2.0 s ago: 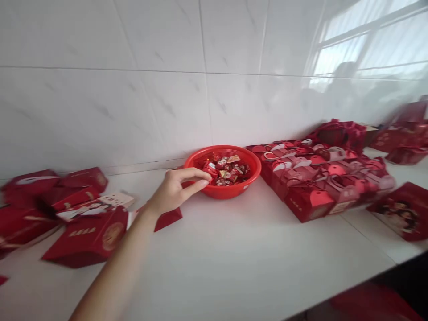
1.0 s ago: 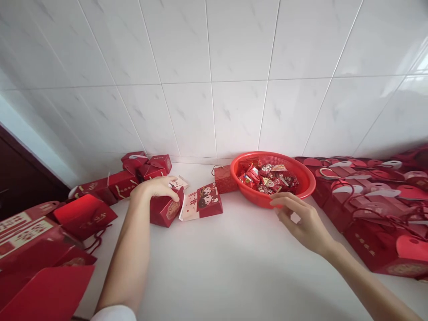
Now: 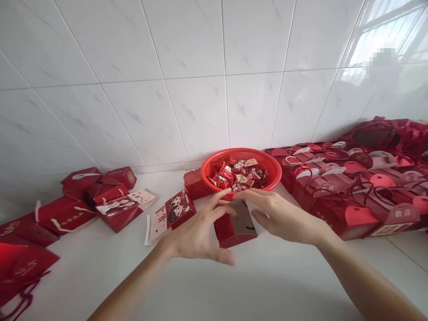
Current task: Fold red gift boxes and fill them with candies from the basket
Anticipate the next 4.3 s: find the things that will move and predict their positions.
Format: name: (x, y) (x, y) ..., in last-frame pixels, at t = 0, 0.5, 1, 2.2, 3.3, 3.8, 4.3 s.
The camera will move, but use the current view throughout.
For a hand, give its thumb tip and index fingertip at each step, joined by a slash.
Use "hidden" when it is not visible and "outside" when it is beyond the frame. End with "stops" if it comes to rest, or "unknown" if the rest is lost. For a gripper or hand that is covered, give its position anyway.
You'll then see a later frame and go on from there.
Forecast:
red gift box with dark red cords: (235, 224) (240, 244) (245, 232) (250, 233) stops
handful of red and white wrapped candies: hidden hidden hidden hidden (238, 180) (237, 180) (233, 171)
left hand: (237, 259)/(237, 219) (224, 256)/(233, 203) (233, 236)/(234, 201) (238, 170)/(240, 168) (237, 188)/(250, 181) (237, 191)/(242, 186) (235, 168)/(239, 170)
right hand: (258, 211)/(236, 208) (253, 216)/(241, 215) (260, 211)/(251, 206) (248, 172)/(244, 171) (254, 158)/(258, 158) stops

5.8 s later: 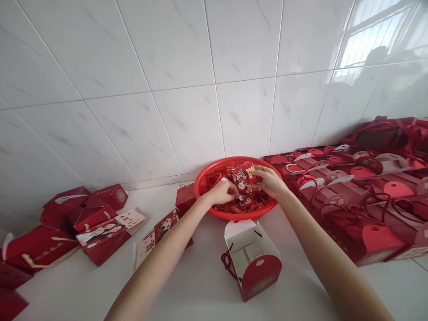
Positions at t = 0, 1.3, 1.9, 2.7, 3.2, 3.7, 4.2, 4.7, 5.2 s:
red gift box with dark red cords: (252, 261) (252, 261) (245, 260) (241, 266) (240, 263) (231, 269) (231, 272) (230, 269) (229, 268)
red candy packet with gold print: (253, 175) (248, 228) (238, 260) hidden hidden hidden hidden hidden hidden
small gold-wrapped candy: hidden (251, 207) (233, 203) hidden hidden hidden hidden hidden hidden
handful of red and white wrapped candies: (233, 192) (251, 259) hidden hidden hidden hidden hidden hidden hidden
left hand: (231, 197)/(237, 197) (229, 236)/(217, 253) (219, 239)/(226, 242) (240, 293)/(233, 236) (238, 296)/(235, 235) outside/(214, 266) (223, 318)/(215, 270) (224, 272)/(221, 245) (222, 274)/(214, 250)
right hand: (248, 172)/(252, 170) (245, 232)/(250, 226) (232, 215)/(233, 219) (243, 254)/(245, 235) (252, 256)/(248, 239) (242, 265)/(232, 246) (244, 268)/(242, 264) (251, 248)/(250, 252) (251, 282)/(250, 278)

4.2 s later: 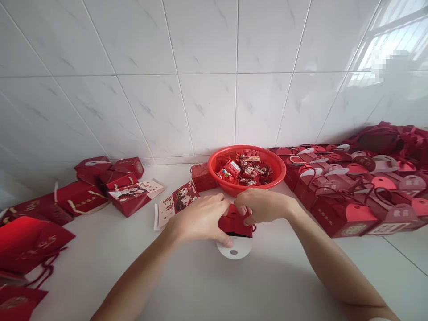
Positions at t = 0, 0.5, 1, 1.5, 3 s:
red gift box with dark red cords: (235, 228) (234, 228) (232, 228) (230, 226) (241, 207)
left hand: (234, 245)/(227, 220) (233, 223)/(230, 207) (232, 224)/(224, 211) (231, 222)/(230, 202) (247, 195)/(238, 179)
right hand: (249, 222)/(248, 218) (255, 209)/(254, 212) (254, 230)/(252, 231) (252, 211)/(250, 204) (239, 179)/(241, 164)

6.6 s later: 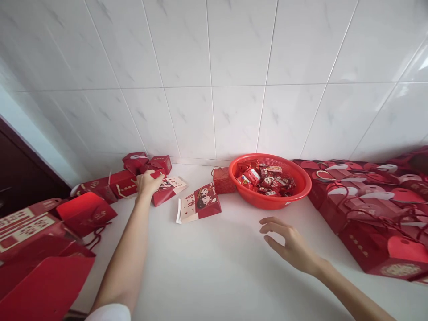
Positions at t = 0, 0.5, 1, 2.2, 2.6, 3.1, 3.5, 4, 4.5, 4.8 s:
red gift box with gold cords: (150, 174) (148, 175) (160, 155) (262, 228) (262, 230) (263, 238) (266, 246) (264, 248) (257, 244) (258, 244)
left hand: (164, 174)/(154, 171) (160, 170)/(150, 169) (154, 142)/(153, 140) (271, 244)/(270, 211) (258, 229)/(269, 203) (248, 231)/(269, 205) (244, 241)/(265, 209) (249, 254)/(262, 215) (264, 240)/(264, 211) (260, 271)/(256, 207)
right hand: (267, 234)/(261, 236) (266, 236)/(261, 241) (265, 234)/(260, 237) (255, 252)/(257, 213) (254, 257)/(257, 207) (259, 251)/(255, 219) (269, 246)/(273, 228) (292, 263)/(286, 240) (280, 247)/(283, 235) (280, 248)/(280, 233)

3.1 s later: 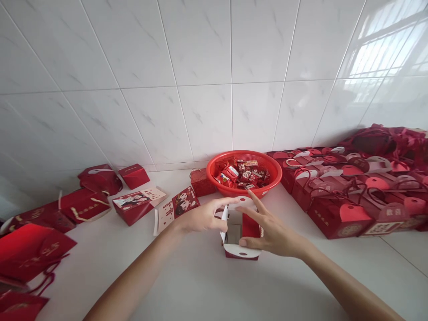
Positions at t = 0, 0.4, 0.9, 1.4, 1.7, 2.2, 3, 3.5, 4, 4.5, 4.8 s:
red gift box with gold cords: (242, 232) (246, 239) (245, 241) (239, 239) (240, 238) (240, 223) (234, 219) stops
left hand: (227, 229)/(245, 200) (225, 239)/(243, 204) (230, 250)/(241, 210) (243, 234)/(242, 206) (242, 264)/(235, 204) (248, 234)/(232, 195) (225, 201)/(226, 192) (226, 199)/(228, 192) (237, 162)/(244, 165) (233, 168)/(231, 164) (234, 176)/(236, 167)
right hand: (240, 245)/(235, 215) (248, 238)/(251, 221) (271, 248)/(265, 228) (259, 236)/(261, 225) (259, 237)/(259, 224) (261, 210)/(260, 212) unknown

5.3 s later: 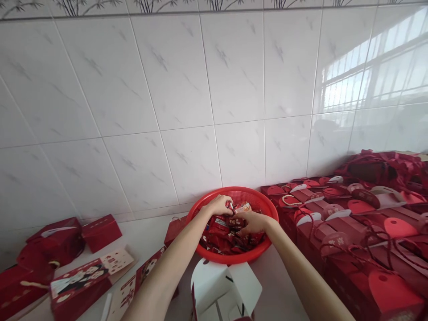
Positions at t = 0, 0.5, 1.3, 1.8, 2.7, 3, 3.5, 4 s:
long dark red snack packet: hidden hidden (278, 305) (278, 305) (278, 305) outside (248, 212) (244, 205)
pink and white wrapped candies: (230, 206) (232, 209) (229, 206) (231, 209) (226, 202) (227, 204) (229, 205) (218, 205)
left hand: (230, 215)/(232, 207) (236, 209)/(229, 210) (231, 200)/(227, 209) (231, 209)/(227, 210) (219, 198)/(217, 195) (220, 200)/(218, 196) (230, 204)/(228, 202) (217, 192)/(216, 192)
right hand: (241, 236)/(231, 221) (237, 223)/(238, 222) (232, 211)/(240, 212) (248, 216)/(247, 215) outside outside (237, 219)/(247, 221) (235, 203)/(240, 207)

